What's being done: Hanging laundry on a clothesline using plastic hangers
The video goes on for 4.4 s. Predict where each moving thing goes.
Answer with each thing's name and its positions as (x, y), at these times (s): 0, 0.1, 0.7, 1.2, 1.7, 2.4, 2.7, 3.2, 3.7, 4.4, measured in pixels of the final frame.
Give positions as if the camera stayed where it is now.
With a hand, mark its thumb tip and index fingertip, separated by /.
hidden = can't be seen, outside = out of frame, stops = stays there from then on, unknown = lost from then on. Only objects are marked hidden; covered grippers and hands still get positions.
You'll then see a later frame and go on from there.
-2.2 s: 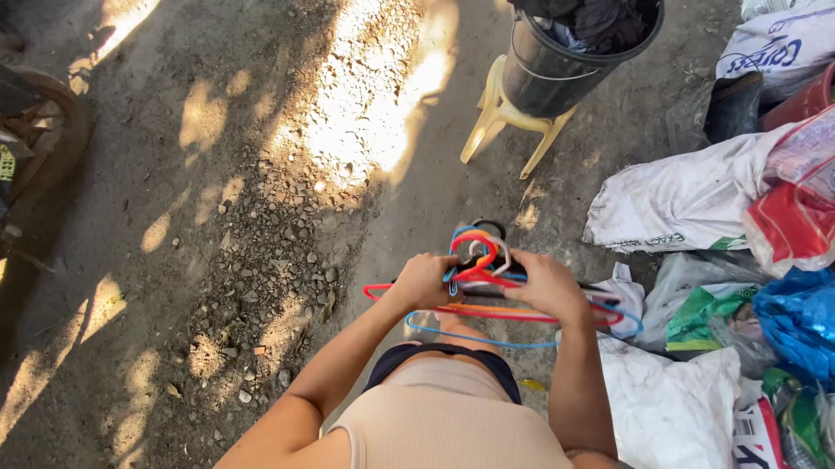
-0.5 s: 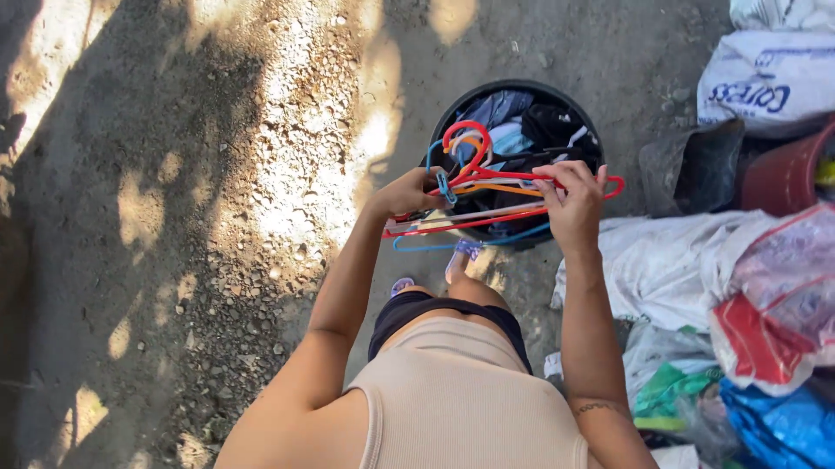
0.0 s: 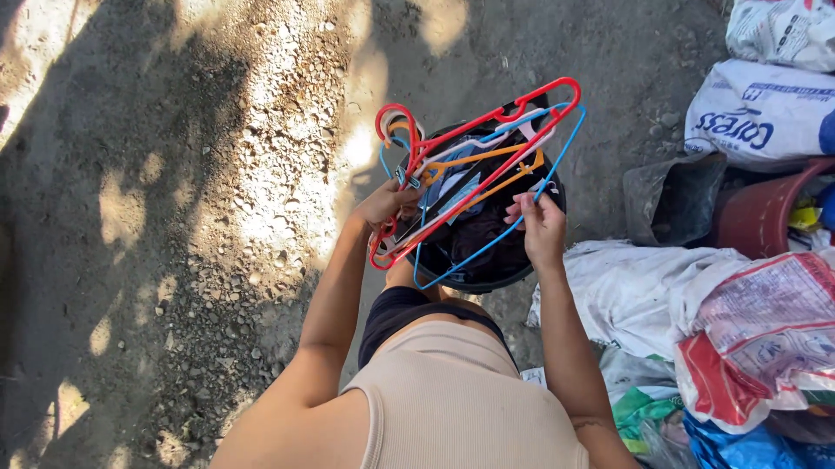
bunch of plastic hangers: (463, 167) (465, 156) (472, 135) (473, 144) (485, 143) (465, 152) (470, 167) (467, 192) (422, 148) (476, 122)
blue hanger: (498, 195) (507, 183) (535, 162) (556, 171) (581, 171) (608, 172) (609, 169) (598, 180) (679, 225) (653, 292)
black shorts with white trim: (524, 200) (524, 200) (524, 200) (524, 200) (524, 200) (524, 200) (524, 200) (524, 200) (524, 200) (567, 212)
left hand: (426, 191)/(418, 197) (428, 188)/(421, 195) (426, 168)/(426, 159) (419, 177)/(413, 177) (417, 172)/(419, 173) (394, 171)/(386, 182) (405, 184)/(395, 188) (400, 196)/(391, 204) (349, 174)/(361, 157) (420, 131)/(424, 133)
right hand: (526, 194)/(516, 198) (545, 186)/(530, 188) (598, 154)/(602, 135) (626, 186)/(640, 174) (642, 196)/(657, 183) (667, 192)/(680, 173) (662, 181)/(675, 161) (649, 184)/(653, 156) (671, 189)/(659, 178) (603, 225)/(614, 234)

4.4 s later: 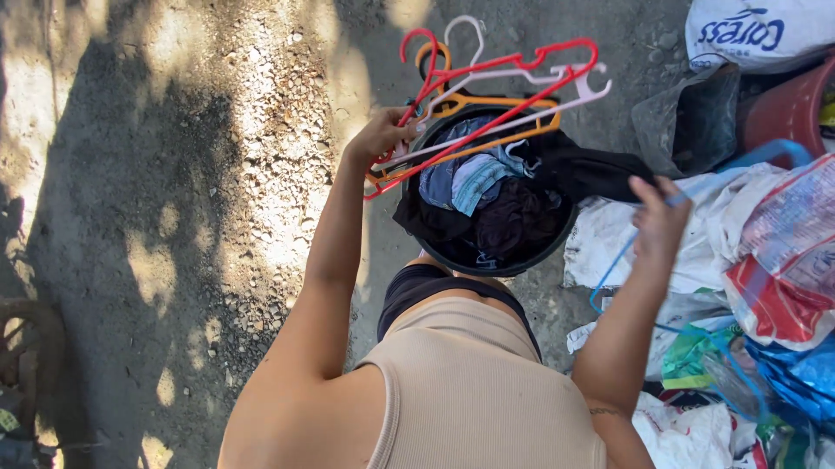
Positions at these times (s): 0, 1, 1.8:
bunch of plastic hangers: (480, 104) (506, 134) (498, 153)
blue hanger: (705, 234) (813, 262) (563, 252)
black shorts with white trim: (594, 172) (628, 219) (659, 229)
left hand: (426, 129)/(429, 129) (469, 158)/(462, 134) (431, 189)/(457, 172)
right hand: (636, 177)/(648, 183) (749, 249)/(741, 209) (805, 276)/(818, 265)

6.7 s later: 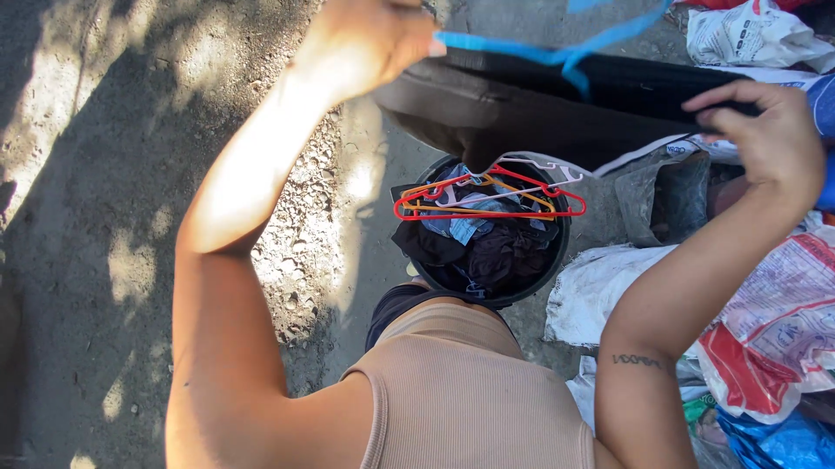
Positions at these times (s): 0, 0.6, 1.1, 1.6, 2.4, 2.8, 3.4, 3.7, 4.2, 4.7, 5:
blue hanger: (564, 57) (606, 84) (616, 79) (664, 66) (704, 93) (722, 124) (757, 290) (804, 452) outside outside outside
black shorts with white trim: (548, 115) (550, 145) (562, 181) (598, 142) (613, 192) (609, 207) (623, 315) (648, 415) outside outside outside
left hand: (443, 67)/(415, 69) (471, 124)/(488, 42) (600, 101)/(607, 66) (593, 65)/(625, 55) unknown
right hand: (704, 113)/(696, 98) (656, 46)/(639, 71) (625, 43)/(626, 64) (777, 116)/(779, 113) (804, 211)/(804, 214) (817, 255)/outside (769, 410)/(759, 407) outside outside outside outside

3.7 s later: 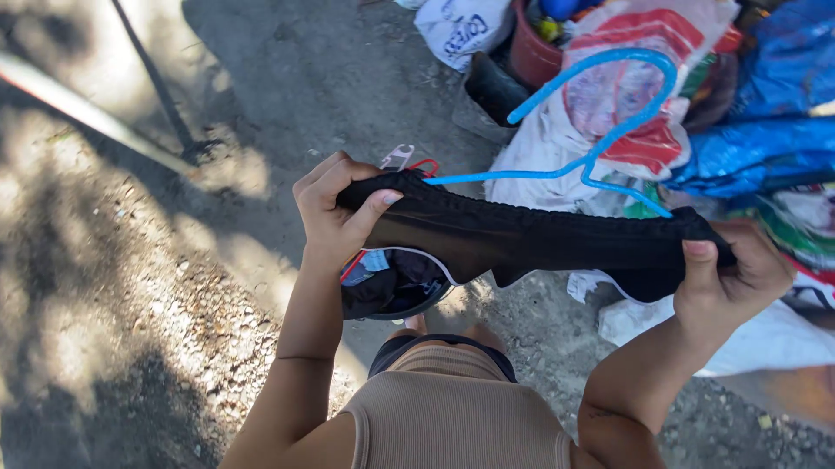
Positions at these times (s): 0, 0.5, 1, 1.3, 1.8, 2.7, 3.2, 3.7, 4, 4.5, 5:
blue hanger: (581, 169) outside outside outside outside hidden hidden hidden hidden hidden hidden
black shorts with white trim: (535, 242) (788, 382) outside outside outside outside hidden outside outside hidden hidden
left hand: (398, 188)/(384, 182) (635, 265)/(609, 249) outside outside outside unknown
right hand: (696, 240)/(699, 236) outside outside outside outside unknown

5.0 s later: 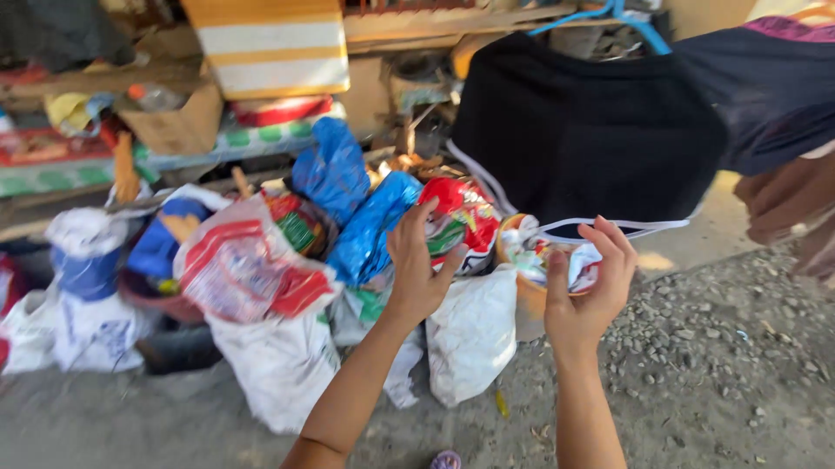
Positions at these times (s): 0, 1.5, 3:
left hand: (465, 247)/(437, 201) outside outside
right hand: (555, 250)/(580, 228) outside outside

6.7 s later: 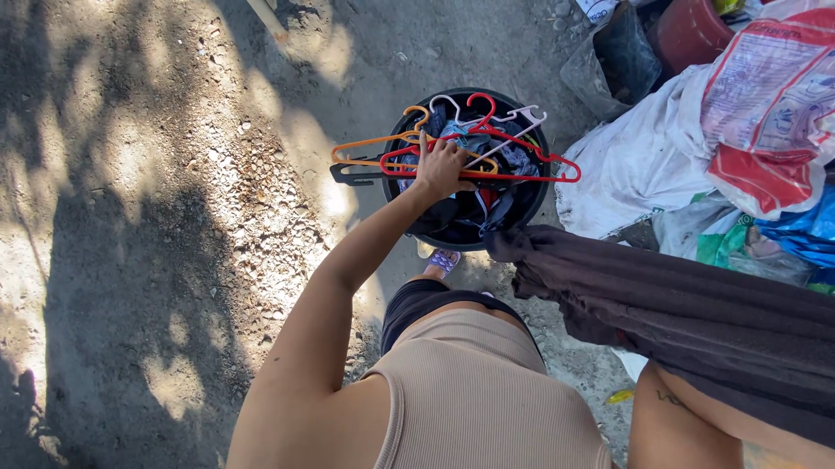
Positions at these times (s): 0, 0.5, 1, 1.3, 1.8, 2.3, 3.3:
dark purple-brown garment: hidden hidden (641, 279) (616, 274) (635, 300) (636, 315) (514, 324)
left hand: (474, 191)/(464, 158) (527, 247)/(541, 190) (562, 226)/(589, 198) (618, 273)/(676, 237) (646, 228)/(672, 238) (552, 319)/(561, 277) (463, 330)/(480, 293)

